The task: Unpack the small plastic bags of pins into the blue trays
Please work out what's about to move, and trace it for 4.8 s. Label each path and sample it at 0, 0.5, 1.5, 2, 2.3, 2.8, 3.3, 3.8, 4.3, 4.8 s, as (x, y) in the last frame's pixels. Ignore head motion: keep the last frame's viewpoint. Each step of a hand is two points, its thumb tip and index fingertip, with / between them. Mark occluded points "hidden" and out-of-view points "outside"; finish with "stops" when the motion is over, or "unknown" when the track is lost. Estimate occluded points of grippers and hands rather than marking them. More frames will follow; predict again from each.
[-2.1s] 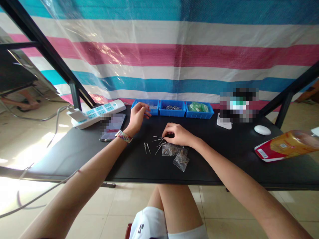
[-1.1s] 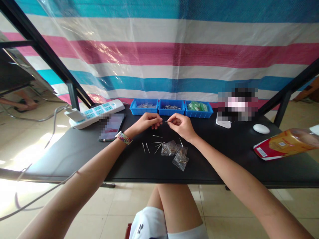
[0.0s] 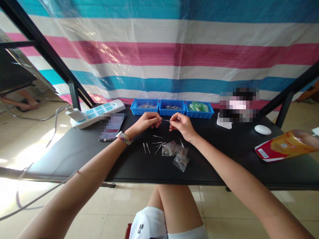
thin metal pin: (166, 120) (169, 113) hidden hidden hidden hidden hidden hidden hidden hidden
thin metal pin: (158, 136) (158, 136) (165, 121) (166, 119) (165, 119) (165, 120) (166, 120) (170, 115) hidden hidden
thin metal pin: (157, 143) (157, 143) (157, 143) (157, 143) (157, 143) (157, 143) (157, 143) (157, 143) (157, 143) (161, 132)
left hand: (164, 119)/(159, 124) (159, 128)/(157, 129) (163, 118)/(160, 117) (164, 119)/(162, 117) (164, 120)/(160, 124) (164, 119)/(160, 121) (163, 119)/(160, 120) (163, 120)/(159, 121) (163, 140)/(164, 139) (164, 132)/(164, 131)
right hand: (169, 123)/(172, 121) (173, 115)/(176, 114) (166, 123)/(167, 122) (169, 120)/(170, 119) (168, 119)/(170, 119) (168, 120)/(170, 120) (169, 122)/(171, 121) (173, 117)/(176, 117) (180, 113)/(178, 110) (173, 121)/(169, 120)

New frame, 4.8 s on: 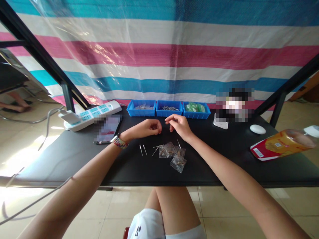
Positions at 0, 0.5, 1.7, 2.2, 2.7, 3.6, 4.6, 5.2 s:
thin metal pin: (158, 134) (161, 123) (163, 121) (163, 120) (163, 122) hidden hidden hidden
thin metal pin: (178, 144) (178, 144) (178, 144) (178, 144) (178, 144) (178, 144) (163, 125) (163, 122)
left hand: (161, 133)/(161, 132) (163, 125)/(161, 122) (163, 123)/(157, 123) (160, 119)/(156, 125) (160, 122)/(157, 124) (164, 144)/(166, 141) (163, 126)/(159, 127) (163, 123)/(157, 128)
right hand: (170, 122)/(166, 122) (162, 128)/(161, 125) (166, 121)/(168, 120) (166, 121)/(169, 121) (166, 122)/(168, 122) (165, 136)/(172, 135) (163, 125)/(166, 125) (163, 124)/(167, 124)

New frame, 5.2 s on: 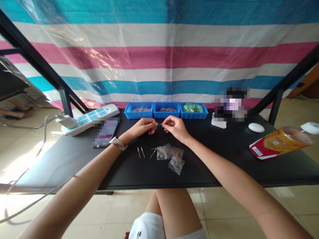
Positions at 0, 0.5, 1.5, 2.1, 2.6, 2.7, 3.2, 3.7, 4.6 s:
small clear bag of pins: (167, 149) (167, 149) (167, 149) (165, 142) (158, 122) (160, 119) (157, 125) (141, 108) (141, 109)
small clear bag of pins: (161, 153) (161, 153) (161, 153) (161, 153) (161, 153) (161, 153) (161, 153) (161, 153) (160, 132)
left hand: (160, 125)/(155, 130) (159, 129)/(155, 128) (162, 146)/(162, 146) (164, 142)/(160, 141) (159, 122)/(155, 124) (158, 119)/(153, 128) (159, 125)/(160, 122) (142, 108)/(141, 107) (147, 113)/(153, 120)
right hand: (160, 126)/(164, 125) (162, 124)/(166, 124) (175, 118)/(171, 117) (171, 121)/(168, 121) (160, 125)/(162, 124) (161, 123)/(164, 124) (162, 126)/(158, 124) (163, 129)/(159, 130) (160, 132)/(166, 129)

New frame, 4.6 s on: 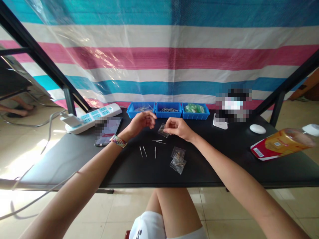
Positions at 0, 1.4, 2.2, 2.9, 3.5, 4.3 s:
small clear bag of pins: (163, 131) (161, 120) (142, 107) stops
thin metal pin: (157, 140) (157, 140) (155, 136) (163, 121) (161, 123) (166, 114)
left hand: (150, 113)/(155, 119) (160, 118)/(160, 129) (140, 107)/(141, 105) (156, 117)/(157, 125) (160, 121)/(158, 127) (158, 122)/(157, 119)
right hand: (162, 131)/(168, 129) (164, 121)/(166, 121) (161, 134)/(154, 136) (165, 122)/(166, 121) (164, 125)/(166, 124) (169, 118)/(171, 116)

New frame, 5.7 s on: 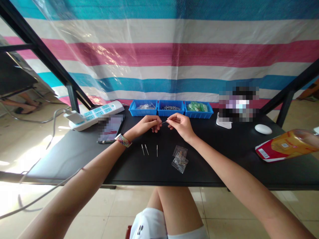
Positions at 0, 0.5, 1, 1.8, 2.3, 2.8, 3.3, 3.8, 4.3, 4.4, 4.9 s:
thin metal pin: (157, 151) (157, 151) (157, 151) (157, 151) (157, 151) (163, 123) (165, 122) (164, 123) (165, 123) (165, 123) hidden
left hand: (163, 122)/(160, 127) (164, 124)/(159, 123) (164, 123)/(160, 124) (160, 121)/(160, 117) (159, 120)/(159, 118) (161, 116)/(159, 127) (164, 123)/(160, 124) (163, 120)/(158, 126) (164, 123)/(159, 124) (164, 124)/(159, 124) (156, 113)/(154, 116)
right hand: (166, 120)/(169, 121) (166, 122)/(169, 122) (166, 123)/(169, 121) (175, 113)/(176, 108) (159, 147)/(154, 149) (165, 125)/(167, 124) (166, 123)/(168, 122) (166, 124)/(169, 124) (168, 122)/(170, 122) (168, 123)/(171, 122) (173, 113)/(174, 109)

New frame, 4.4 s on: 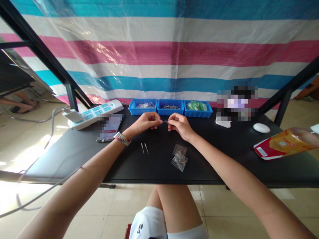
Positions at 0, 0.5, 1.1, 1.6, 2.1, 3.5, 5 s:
thin metal pin: (146, 148) (146, 148) (154, 144) (161, 124) (163, 120) (164, 120) hidden
thin metal pin: (143, 149) (143, 149) (143, 149) (143, 149) (143, 149) (143, 149) (160, 125)
left hand: (164, 122)/(159, 123) (156, 112)/(154, 115) (156, 113)/(154, 115) (161, 118)/(157, 126) (162, 122)/(158, 122) (163, 121)/(159, 120) (159, 116)/(157, 120)
right hand: (167, 122)/(170, 121) (173, 112)/(173, 108) (156, 142)/(151, 145) (162, 127)/(163, 125) (166, 117)/(167, 121) (167, 121)/(170, 121) (163, 127)/(162, 126)

